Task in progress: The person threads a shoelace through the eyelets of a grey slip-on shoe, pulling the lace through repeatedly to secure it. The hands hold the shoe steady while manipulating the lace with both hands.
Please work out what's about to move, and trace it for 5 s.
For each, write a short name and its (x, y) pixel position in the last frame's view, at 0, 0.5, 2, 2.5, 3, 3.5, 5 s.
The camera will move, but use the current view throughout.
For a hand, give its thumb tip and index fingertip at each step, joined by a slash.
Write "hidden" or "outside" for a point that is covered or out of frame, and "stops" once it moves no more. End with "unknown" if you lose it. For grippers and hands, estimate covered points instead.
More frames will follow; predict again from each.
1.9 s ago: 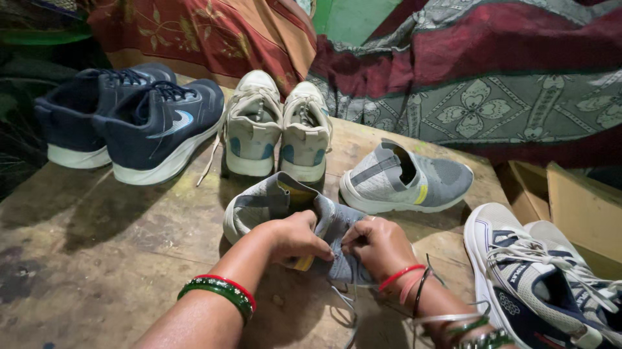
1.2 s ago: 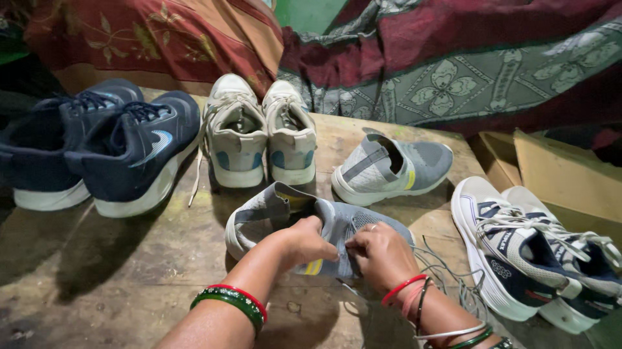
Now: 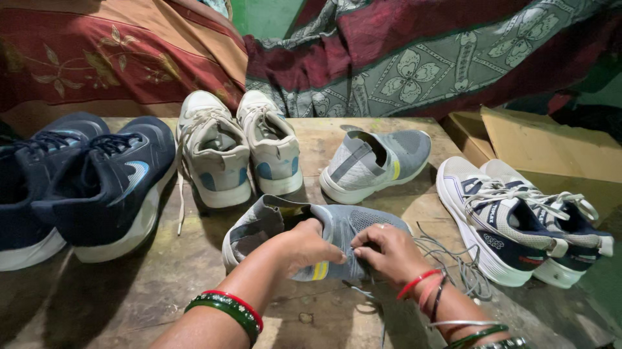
left hand: (343, 259)/(328, 239) (341, 261)/(322, 241) (342, 264)/(321, 244) (341, 261)/(319, 241) (341, 254)/(322, 239) (341, 249)/(322, 239) (337, 253)/(313, 234)

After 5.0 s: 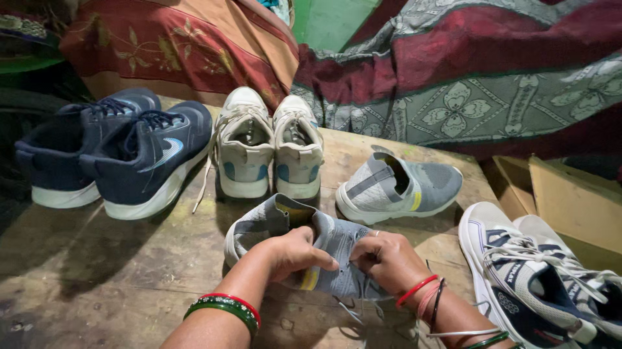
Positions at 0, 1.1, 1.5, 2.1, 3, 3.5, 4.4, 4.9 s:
grey shoelace: (358, 286) (359, 291) (361, 291) (362, 292) (361, 289) (363, 286) (344, 288) (349, 272)
left hand: (335, 266)/(318, 243) (335, 284)/(318, 256) (335, 277)/(317, 255) (337, 280)/(323, 256) (339, 274)/(327, 249) (339, 272)/(327, 254) (337, 268)/(325, 247) (337, 264)/(324, 250)
right hand: (361, 260)/(356, 257) (355, 268)/(351, 261) (355, 264)/(358, 263) (355, 266)/(352, 263) (356, 264)/(355, 263) (360, 259)/(355, 256) (352, 271)/(348, 267) (356, 278)/(354, 261)

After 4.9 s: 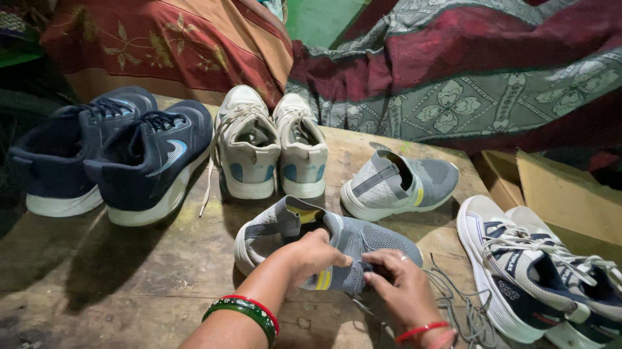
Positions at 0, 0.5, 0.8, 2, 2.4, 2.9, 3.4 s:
grey shoelace: (362, 271) (355, 272) (357, 269) (372, 284) (369, 282) (368, 285) (384, 252)
left hand: (350, 264)/(334, 250) (350, 263)/(335, 251) (350, 262)/(335, 251) (350, 274)/(332, 249) (346, 273)/(332, 249) (348, 273)/(327, 247) (348, 269)/(321, 241)
right hand: (369, 277)/(366, 260) (363, 271)/(359, 265) (357, 278)/(362, 265) (370, 266)/(367, 255) (375, 264)/(365, 257) (367, 269)/(359, 267) (501, 161)/(489, 163)

